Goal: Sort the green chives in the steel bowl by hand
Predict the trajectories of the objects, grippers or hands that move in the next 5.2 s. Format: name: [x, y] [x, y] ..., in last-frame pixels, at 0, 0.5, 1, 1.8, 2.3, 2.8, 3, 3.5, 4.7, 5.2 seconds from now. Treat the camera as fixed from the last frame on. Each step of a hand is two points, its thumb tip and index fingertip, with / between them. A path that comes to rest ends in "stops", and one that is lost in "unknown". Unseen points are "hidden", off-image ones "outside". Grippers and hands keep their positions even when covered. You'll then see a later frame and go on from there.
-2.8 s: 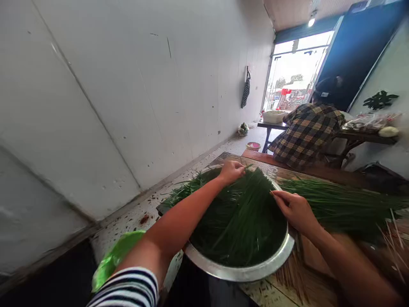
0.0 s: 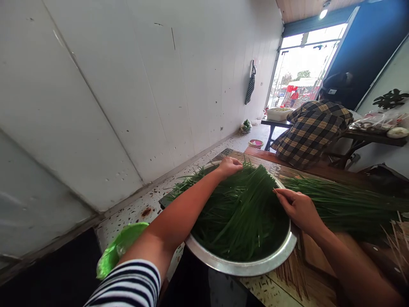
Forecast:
left hand: [243, 167]/[243, 168] [249, 167]/[249, 167] [250, 165]/[251, 165] [251, 169]/[254, 170] [250, 168]/[253, 171] [249, 167]/[252, 168] [250, 167]/[253, 169] [251, 167]/[254, 168] [239, 171]/[241, 172] [250, 166]/[249, 167]

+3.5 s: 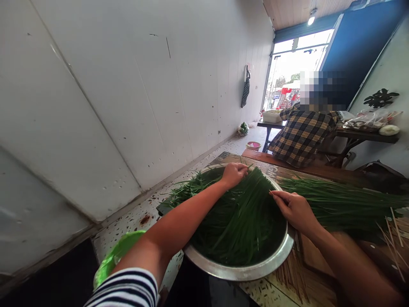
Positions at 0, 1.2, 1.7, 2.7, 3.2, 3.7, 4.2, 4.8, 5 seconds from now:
left hand: [247, 169]/[250, 170] [236, 174]/[238, 175] [246, 169]/[246, 169] stops

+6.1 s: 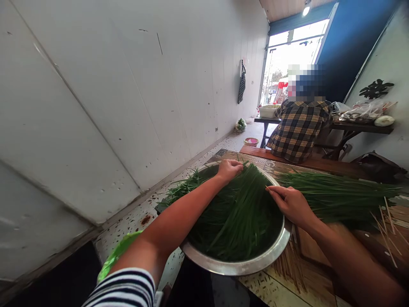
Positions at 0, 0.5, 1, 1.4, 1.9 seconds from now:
bunch of green chives on a skewer: [249, 200] [249, 200] [252, 193] [252, 190] [252, 164]
left hand: [243, 166]/[244, 166] [244, 166]/[245, 165] [252, 165]/[253, 161] [256, 162]/[259, 167] [269, 175]/[269, 172]
right hand: [271, 191]/[264, 190] [271, 192]/[265, 191] [274, 186]/[266, 186] [278, 185]/[269, 183] [293, 159]/[280, 159]

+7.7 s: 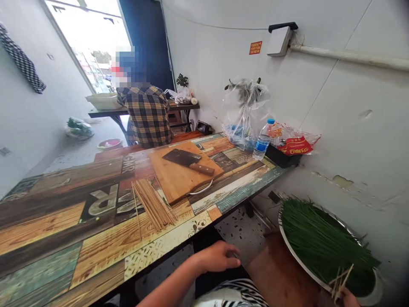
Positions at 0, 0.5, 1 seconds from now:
left hand: [241, 266]/[243, 258] [200, 234]/[208, 227] [111, 241]/[122, 234]

